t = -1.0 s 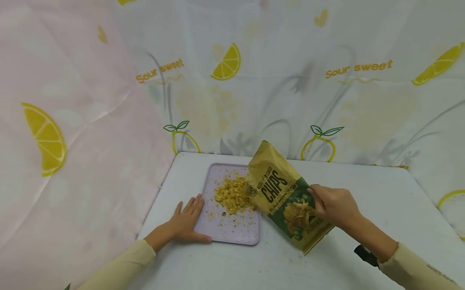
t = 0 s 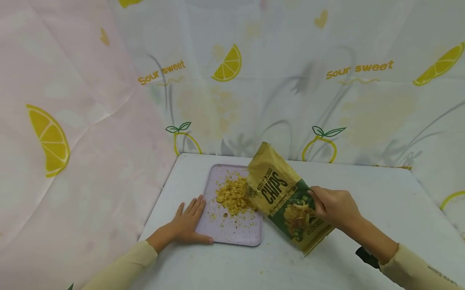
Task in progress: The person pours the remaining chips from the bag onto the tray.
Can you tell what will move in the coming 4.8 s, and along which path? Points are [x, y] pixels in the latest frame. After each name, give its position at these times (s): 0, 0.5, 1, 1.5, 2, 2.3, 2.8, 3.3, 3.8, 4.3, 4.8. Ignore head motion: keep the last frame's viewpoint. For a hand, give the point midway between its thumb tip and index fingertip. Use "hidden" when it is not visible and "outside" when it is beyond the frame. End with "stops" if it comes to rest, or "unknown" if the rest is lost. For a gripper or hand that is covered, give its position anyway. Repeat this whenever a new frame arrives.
yellow and green chips bag: [286, 198] [285, 198] [284, 200] [287, 200] [283, 199] [284, 188] [284, 196] [282, 199] [283, 196] [281, 190] [277, 189]
right hand: [308, 195] [308, 196] [308, 196] [309, 195] [306, 194] [310, 191] [308, 192] [307, 193] [307, 194] [304, 189] [300, 187]

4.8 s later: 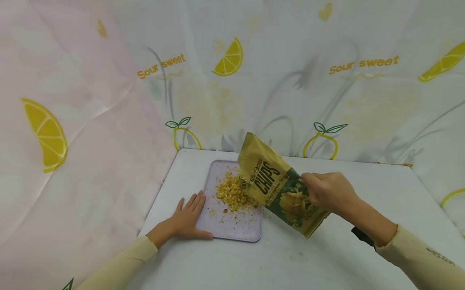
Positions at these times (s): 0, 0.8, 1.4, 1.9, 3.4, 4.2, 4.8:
yellow and green chips bag: [278, 186] [286, 176] [282, 187] [286, 180] [288, 176] [291, 184] [302, 179]
right hand: [302, 184] [313, 181] [310, 184] [312, 185] [318, 186] [325, 195] [344, 204]

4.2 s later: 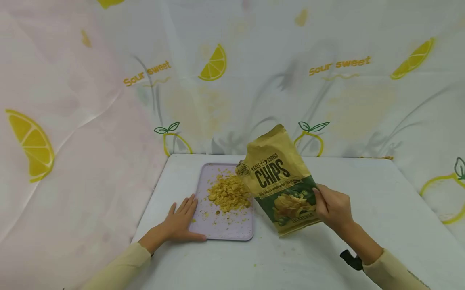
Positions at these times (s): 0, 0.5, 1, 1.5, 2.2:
yellow and green chips bag: [279, 181] [289, 176] [295, 181] [312, 190] [300, 200]
right hand: [311, 190] [328, 197] [317, 200] unknown

